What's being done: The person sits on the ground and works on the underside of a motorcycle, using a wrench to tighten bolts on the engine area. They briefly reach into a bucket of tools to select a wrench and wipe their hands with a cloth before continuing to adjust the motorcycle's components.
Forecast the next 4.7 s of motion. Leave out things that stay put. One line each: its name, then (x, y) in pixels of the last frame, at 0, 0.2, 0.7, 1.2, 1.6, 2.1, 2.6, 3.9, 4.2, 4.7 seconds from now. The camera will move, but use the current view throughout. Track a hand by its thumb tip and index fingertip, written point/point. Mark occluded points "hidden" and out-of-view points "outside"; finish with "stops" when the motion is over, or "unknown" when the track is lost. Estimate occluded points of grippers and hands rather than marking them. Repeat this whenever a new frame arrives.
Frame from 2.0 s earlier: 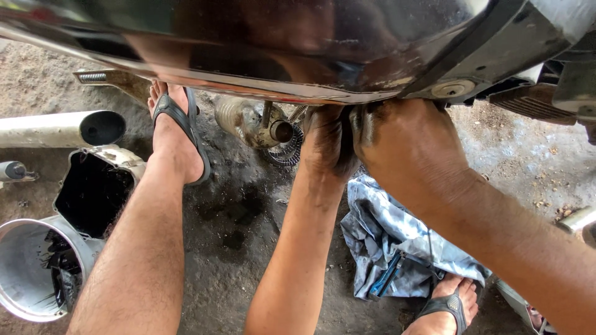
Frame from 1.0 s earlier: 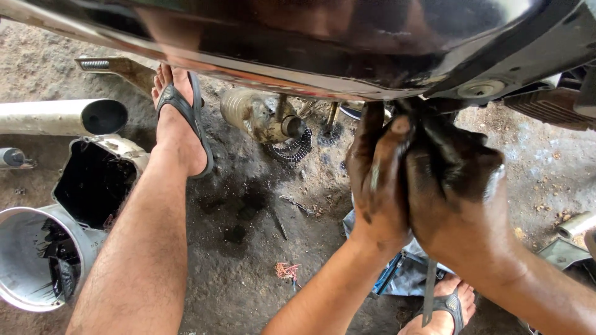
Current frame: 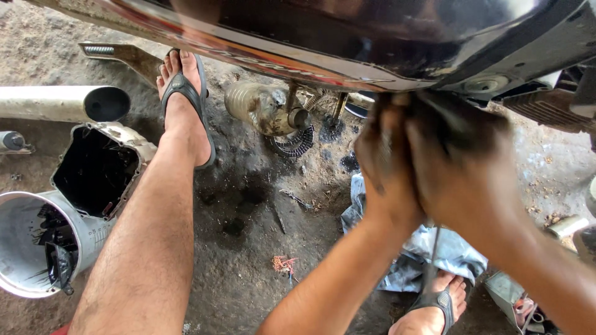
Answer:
long flat metal blade: (437, 242) (425, 242) (430, 271) (435, 263) (457, 264) (462, 257) (467, 260) (424, 280) (409, 252) (390, 214)
left hand: (380, 105)/(409, 96) (375, 117)/(402, 109) (390, 125)/(419, 115) (398, 115)/(426, 115) (398, 123)/(416, 99) (407, 115)/(431, 106) (408, 112)/(432, 107) (401, 122)/(396, 115) (400, 115)/(392, 95) (394, 95)/(388, 85)
right hand: (405, 140)/(405, 127) (396, 151)/(393, 135) (406, 172)/(400, 141) (416, 147)/(409, 127) (419, 156)/(410, 109) (429, 145)/(422, 112) (430, 154)/(418, 125) (401, 206)/(396, 176) (393, 175)/(398, 147) (405, 130)/(408, 113)

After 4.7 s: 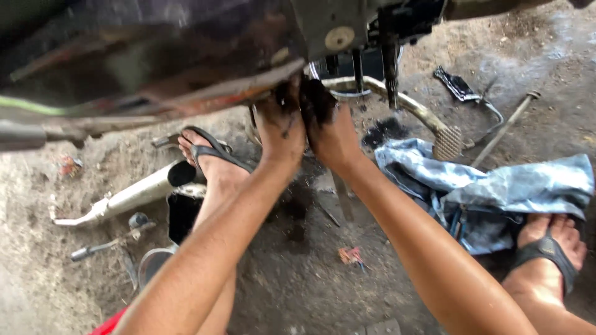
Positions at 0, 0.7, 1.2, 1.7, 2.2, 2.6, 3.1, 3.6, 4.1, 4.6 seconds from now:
left hand: (295, 86)/(291, 79) (294, 119)/(271, 102) (291, 119)/(273, 105) (298, 110)/(283, 104) (291, 117)/(271, 109) (293, 134)/(276, 120) (290, 131)/(273, 121) (295, 125)/(282, 120) (295, 133)/(277, 120) (298, 124)/(271, 110)
right hand: (311, 109)/(303, 96) (305, 115)/(303, 108) (302, 115)/(299, 103) (305, 113)/(303, 112) (304, 118)/(302, 110) (307, 115)/(303, 100) stops

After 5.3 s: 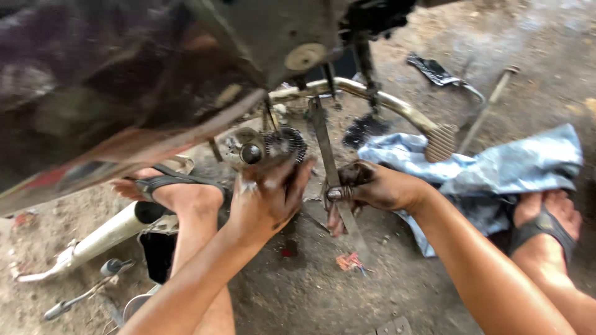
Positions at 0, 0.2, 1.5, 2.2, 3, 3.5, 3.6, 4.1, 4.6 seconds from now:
long flat metal blade: (332, 177) (337, 183) (310, 203) hidden hidden hidden hidden hidden hidden
left hand: (305, 169)/(301, 178) (323, 212)/(314, 223) (274, 181)/(285, 166) (261, 140)/(258, 135) (266, 141)/(243, 129) (271, 143)/(249, 131) (271, 143)/(252, 130) (268, 142)/(258, 130) (261, 140)/(252, 128)
right hand: (332, 201)/(327, 207) (336, 200)/(327, 206) (348, 202)/(323, 187) (280, 143)/(271, 126) (280, 133)/(275, 127) (277, 128)/(273, 119) (276, 128)/(275, 120) (279, 128)/(275, 112) (277, 123)/(273, 110)

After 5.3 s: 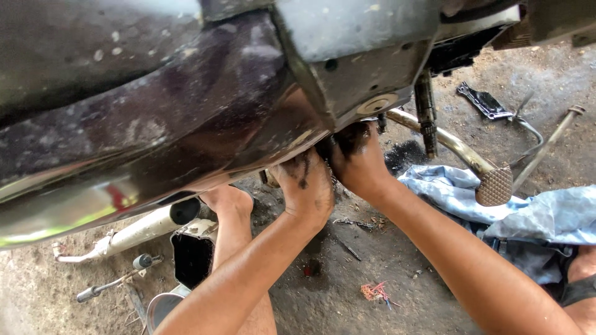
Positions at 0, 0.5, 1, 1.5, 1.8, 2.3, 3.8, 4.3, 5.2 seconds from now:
left hand: (315, 147)/(291, 135) (313, 150)/(283, 140) (318, 151)/(288, 139) (314, 150)/(288, 139) (308, 148)/(294, 138) (304, 151)/(295, 141) (303, 149)/(299, 139) (311, 145)/(291, 134) (307, 151)/(287, 141)
right hand: (332, 140)/(328, 124) (328, 142)/(324, 130) (330, 141)/(324, 127) (326, 141)/(323, 126) (321, 138)/(322, 130) (321, 149)/(323, 137) (332, 152)/(326, 142) (327, 152)/(325, 139) (330, 148)/(327, 141)

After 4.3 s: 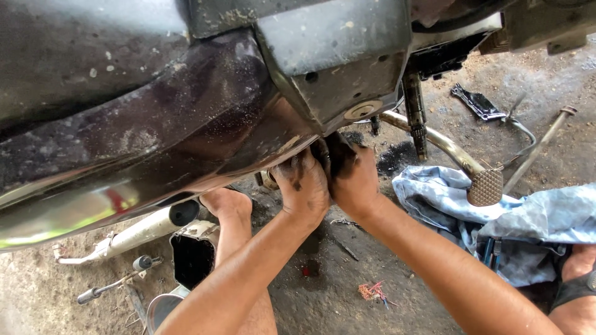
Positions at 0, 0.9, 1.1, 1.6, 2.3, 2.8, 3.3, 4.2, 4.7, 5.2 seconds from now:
left hand: (308, 147)/(289, 137) (304, 154)/(285, 143) (307, 153)/(285, 142) (292, 151)/(291, 140) (301, 145)/(297, 136) (283, 157)/(288, 145) (275, 157)/(284, 145) (287, 156)/(287, 143) (297, 152)/(295, 141) (285, 155)/(292, 143)
right hand: (324, 155)/(322, 141) (326, 151)/(323, 144) (325, 150)/(323, 144) (324, 149)/(324, 142) (318, 148)/(320, 146) (325, 150)/(329, 147) (328, 152)/(325, 140) (360, 173)/(355, 166) (330, 157)/(326, 140) (324, 154)/(321, 140)

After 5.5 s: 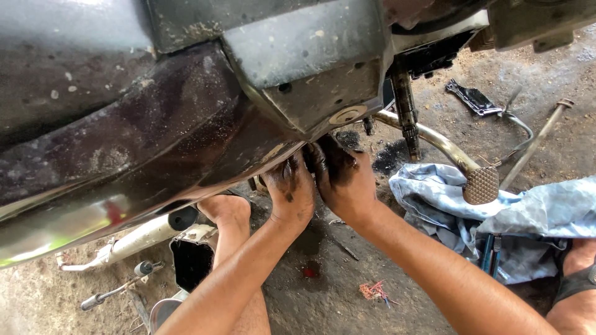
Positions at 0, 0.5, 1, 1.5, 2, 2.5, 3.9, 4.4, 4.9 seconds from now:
left hand: (288, 151)/(293, 139) (302, 148)/(294, 140) (296, 156)/(295, 146) (289, 157)/(296, 145) (302, 151)/(300, 143) (303, 145)/(298, 137) (304, 153)/(304, 141) (308, 157)/(308, 144) (303, 154)/(308, 148)

